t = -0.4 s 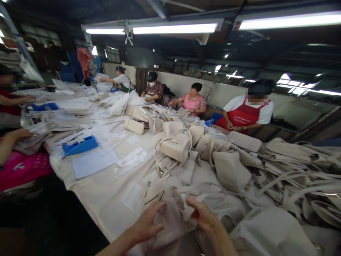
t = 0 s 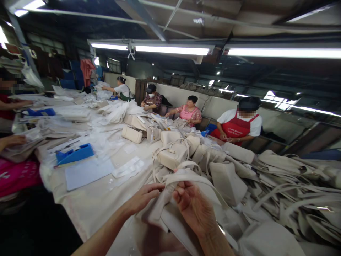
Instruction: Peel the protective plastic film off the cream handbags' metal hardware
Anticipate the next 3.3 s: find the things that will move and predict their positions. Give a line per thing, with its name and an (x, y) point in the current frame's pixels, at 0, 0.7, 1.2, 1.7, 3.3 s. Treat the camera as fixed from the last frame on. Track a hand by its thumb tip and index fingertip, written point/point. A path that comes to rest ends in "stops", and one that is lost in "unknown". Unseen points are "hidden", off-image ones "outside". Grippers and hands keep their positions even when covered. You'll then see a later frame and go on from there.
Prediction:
cream handbag with gold clasp: (165, 213) (164, 235) (166, 217) (166, 209) (164, 207)
left hand: (162, 193)/(169, 188) (163, 187)/(160, 193) (160, 171)/(158, 173) (160, 245)/(165, 247) (166, 225)/(166, 237)
right hand: (195, 186)/(186, 179) (192, 230)/(190, 236) (177, 222)/(172, 231) (177, 212)/(173, 217) unknown

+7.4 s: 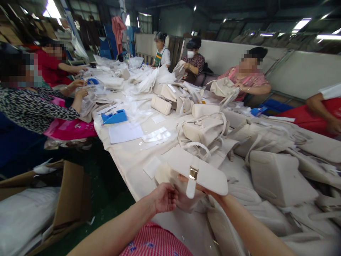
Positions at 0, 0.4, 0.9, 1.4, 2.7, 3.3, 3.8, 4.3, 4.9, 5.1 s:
cream handbag with gold clasp: hidden hidden hidden (182, 176) (160, 175) (158, 178) stops

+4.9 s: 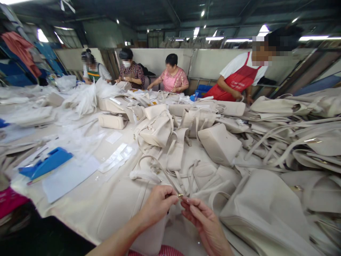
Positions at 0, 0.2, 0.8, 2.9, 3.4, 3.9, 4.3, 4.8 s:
cream handbag with gold clasp: (132, 213) (130, 212) (131, 210) (153, 179) (150, 193) (144, 224) (136, 226) (139, 222)
left hand: (176, 199)/(178, 206) (179, 201)/(188, 192) (188, 210)/(187, 219) unknown
right hand: (191, 203)/(186, 203) (194, 209)/(190, 201) (205, 228)/(194, 212) outside unknown

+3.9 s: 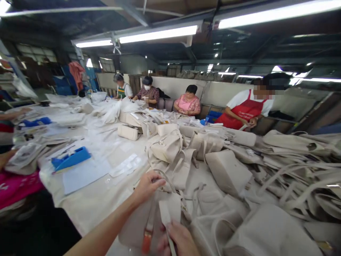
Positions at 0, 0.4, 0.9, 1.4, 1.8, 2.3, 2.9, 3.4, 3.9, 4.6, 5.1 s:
cream handbag with gold clasp: (150, 220) (144, 221) (146, 218) (150, 220) (151, 214) (152, 213) (154, 213) (155, 212) (155, 208) (162, 200) (166, 204)
left hand: (163, 180)/(162, 184) (158, 177)/(160, 182) (149, 217)/(155, 215) (149, 226)/(148, 225) (152, 222)/(145, 220) (151, 220)/(148, 214) (152, 225)/(154, 217) (153, 204)/(150, 203) (159, 203)/(159, 204) (167, 183)/(166, 184) (167, 188)/(165, 188)

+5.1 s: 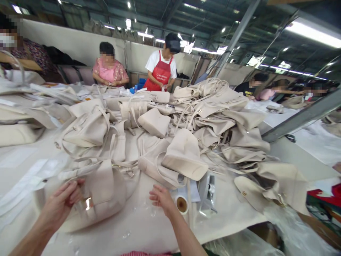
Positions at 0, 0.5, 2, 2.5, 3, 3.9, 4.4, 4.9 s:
cream handbag with gold clasp: (88, 196) (88, 198) (66, 220) (65, 216) (64, 224) (60, 228) (43, 239) (44, 237)
white tissue paper sheet: (191, 192) (191, 192) (101, 197) (102, 201) (103, 216) (81, 220) (75, 228) (83, 223)
left hand: (82, 181)/(84, 181) (83, 183)/(84, 181) (78, 207)/(81, 192) (72, 208)/(80, 190) (62, 202)/(62, 198) outside/(49, 249) outside/(51, 237) outside
right hand: (154, 187)/(154, 188) (182, 203)/(180, 207) (100, 204)/(102, 188) (94, 195)/(107, 193) (88, 216)/(97, 214) (55, 226)/(73, 204) (52, 217)/(72, 199) (65, 193)/(70, 193)

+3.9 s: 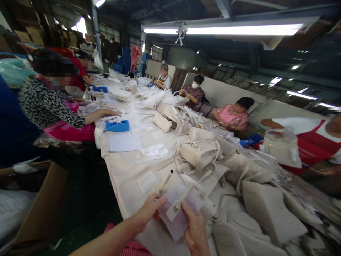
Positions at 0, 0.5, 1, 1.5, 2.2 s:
cream handbag with gold clasp: (178, 201) (173, 198) (174, 196) (177, 199) (181, 197)
white tissue paper sheet: (180, 208) (176, 209) (180, 213) (179, 213) (185, 213)
left hand: (167, 197)/(165, 203) (175, 211)/(174, 200) (169, 213)/(168, 217) (170, 219)/(175, 204) (186, 207)/(184, 205)
right hand: (183, 200)/(184, 193) (184, 193)/(186, 190) (198, 189)/(190, 187) (188, 192)/(189, 186) (207, 199)/(205, 199)

